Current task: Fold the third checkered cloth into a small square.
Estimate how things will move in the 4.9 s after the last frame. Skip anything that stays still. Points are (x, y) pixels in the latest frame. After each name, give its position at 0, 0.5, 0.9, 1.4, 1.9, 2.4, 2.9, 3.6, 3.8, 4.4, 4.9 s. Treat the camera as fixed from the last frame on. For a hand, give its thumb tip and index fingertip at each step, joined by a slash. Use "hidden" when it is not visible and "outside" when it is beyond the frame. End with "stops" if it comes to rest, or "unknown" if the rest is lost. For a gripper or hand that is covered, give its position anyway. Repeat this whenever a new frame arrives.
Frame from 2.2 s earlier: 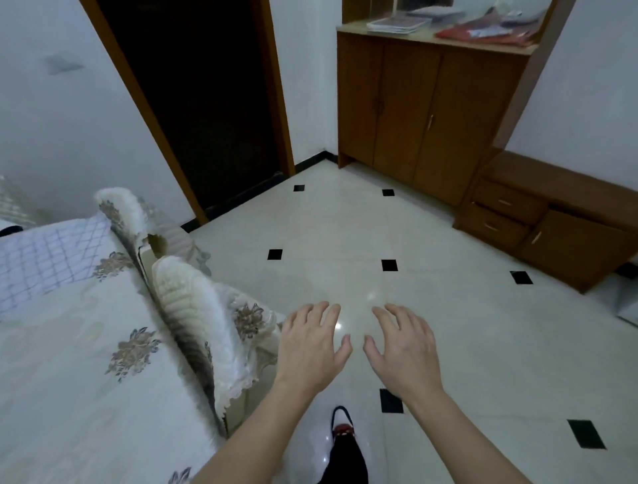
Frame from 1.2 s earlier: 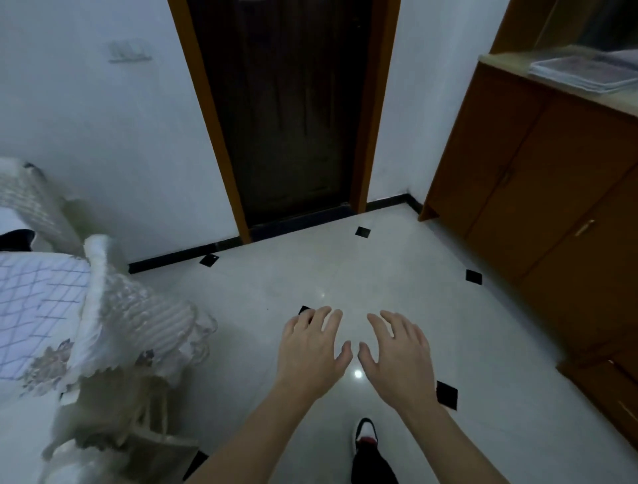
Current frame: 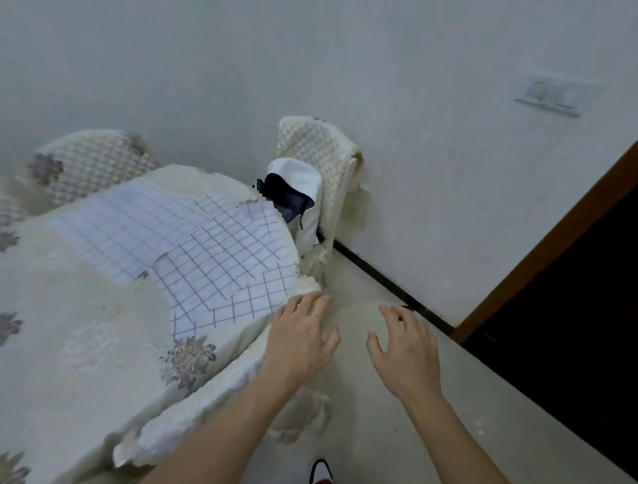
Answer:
white cloth with black checkered grid: (214, 259) (214, 259) (214, 259) (214, 259) (214, 259) (214, 259) (212, 256) (221, 256) (225, 250) (234, 274) (220, 288)
left hand: (335, 329)/(328, 302) (300, 250)/(288, 241) (289, 227)/(271, 219) (251, 263)/(228, 256) (234, 292)/(220, 282) (233, 294)/(221, 284) (222, 299)/(218, 288) (227, 302)/(229, 298) (235, 285)/(234, 292) (200, 279)/(201, 282) (160, 292)/(160, 296)
right hand: (373, 337)/(383, 315) (325, 250)/(327, 235) (321, 202)/(315, 195) (278, 212)/(269, 203) (257, 260)/(248, 251) (252, 278)/(239, 267) (261, 269)/(245, 265) (282, 267)/(269, 269) (291, 261)/(275, 263) (250, 236)/(239, 241) (204, 247)/(199, 251)

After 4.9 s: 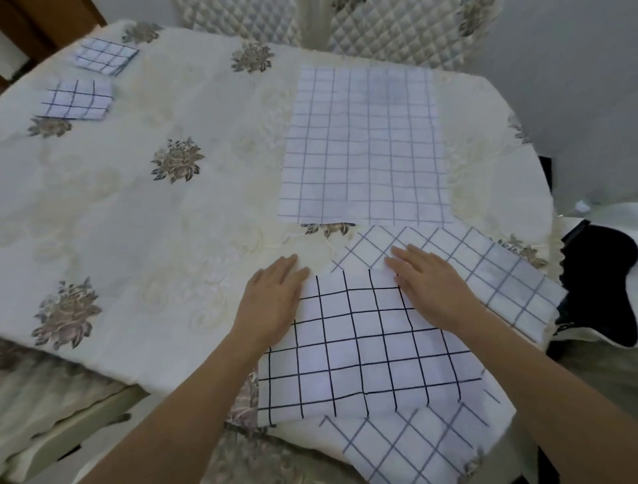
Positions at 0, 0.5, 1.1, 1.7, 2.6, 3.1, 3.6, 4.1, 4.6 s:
white cloth with black checkered grid: (361, 344) (361, 338) (362, 342) (368, 344) (362, 350) (365, 363) (375, 361) (387, 366) (407, 369)
left hand: (299, 288)/(301, 277) (360, 367)/(352, 323) (344, 374)/(332, 327) (371, 391)/(363, 341) (340, 330)/(329, 283) (449, 342)/(479, 338) (450, 341)/(471, 334) (478, 323)/(489, 320) (468, 306)/(496, 314)
right hand: (398, 278)/(391, 263) (385, 354)/(393, 315) (394, 360)/(413, 316) (385, 374)/(405, 325) (395, 321)/(417, 280) (472, 380)/(492, 356) (458, 362)/(480, 365) (496, 353)/(513, 349) (532, 371)/(511, 347)

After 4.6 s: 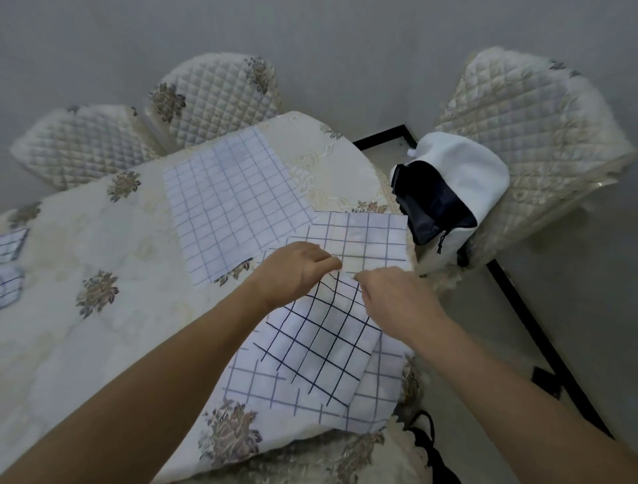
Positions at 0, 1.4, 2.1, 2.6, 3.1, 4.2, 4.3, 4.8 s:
white cloth with black checkered grid: (319, 334) (303, 349) (308, 353) (305, 349) (304, 349) (308, 356) (306, 354) (310, 349)
left hand: (318, 268)/(333, 262) (303, 331)/(309, 300) (312, 342)/(321, 309) (300, 331)/(294, 294) (293, 334)/(289, 297) (275, 358)/(260, 338) (275, 362)/(258, 342) (277, 344)/(257, 334)
right hand: (365, 283)/(354, 276) (311, 335)/(330, 313) (315, 335)/(342, 310) (318, 338)/(350, 314) (318, 350)/(349, 322) (320, 329)/(305, 310) (314, 321)/(298, 305) (275, 320)/(262, 309)

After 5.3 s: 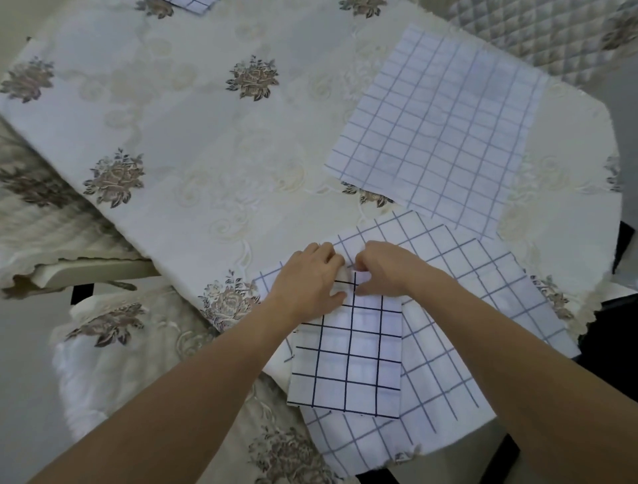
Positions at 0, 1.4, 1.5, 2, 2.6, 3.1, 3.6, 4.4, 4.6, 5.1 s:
white cloth with black checkered grid: (349, 341) (356, 315) (357, 316) (363, 314) (358, 313) (361, 320) (371, 323) (346, 340) stops
left hand: (346, 292)/(338, 267) (326, 350)/(343, 331) (337, 345)/(347, 330) (357, 327)/(354, 282) (360, 317)/(356, 277) (342, 322)/(334, 275) (353, 298)/(360, 281) (347, 303)/(340, 300) (333, 302)/(330, 298) (336, 301)/(335, 300)
right hand: (353, 289)/(361, 275) (377, 357)/(380, 321) (375, 355)/(382, 322) (356, 323)/(385, 282) (350, 317)/(374, 282) (375, 327)/(411, 290) (390, 341)/(412, 307) (372, 362)/(396, 362) (372, 353)/(383, 366) (369, 346)/(365, 366)

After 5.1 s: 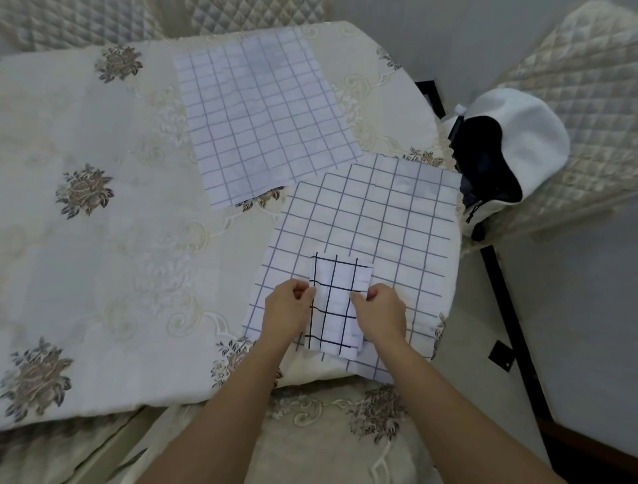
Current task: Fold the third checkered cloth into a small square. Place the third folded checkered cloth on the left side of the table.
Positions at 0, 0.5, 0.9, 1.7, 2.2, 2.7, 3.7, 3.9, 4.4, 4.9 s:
white cloth with black checkered grid: (337, 304) (345, 290) (347, 292) (333, 300) (299, 383) outside outside outside outside outside
left hand: (309, 286)/(308, 287) (317, 279)/(321, 289) (319, 288)/(325, 302) (291, 288)/(300, 306) (249, 398)/(268, 421) outside outside outside outside outside
right hand: (356, 291)/(366, 305) (365, 272)/(378, 294) (366, 269)/(374, 293) (365, 268)/(367, 293) (319, 327)/(340, 353) outside outside outside outside outside

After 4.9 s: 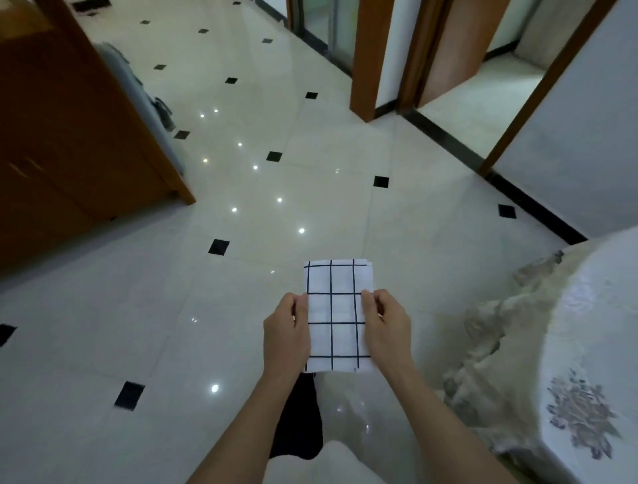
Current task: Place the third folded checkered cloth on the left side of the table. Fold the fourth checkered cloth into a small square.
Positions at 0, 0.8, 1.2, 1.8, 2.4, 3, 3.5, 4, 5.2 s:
white cloth with black checkered grid: (337, 315) (459, 191) (586, 184) outside outside outside outside stops
left hand: (302, 298)/(304, 319) (442, 173)/(430, 185) (569, 164)/(552, 172) outside outside outside outside outside outside
right hand: (366, 294)/(370, 317) (485, 203)/(477, 214) (612, 203)/(592, 211) outside outside outside outside outside (615, 419)/(608, 474)

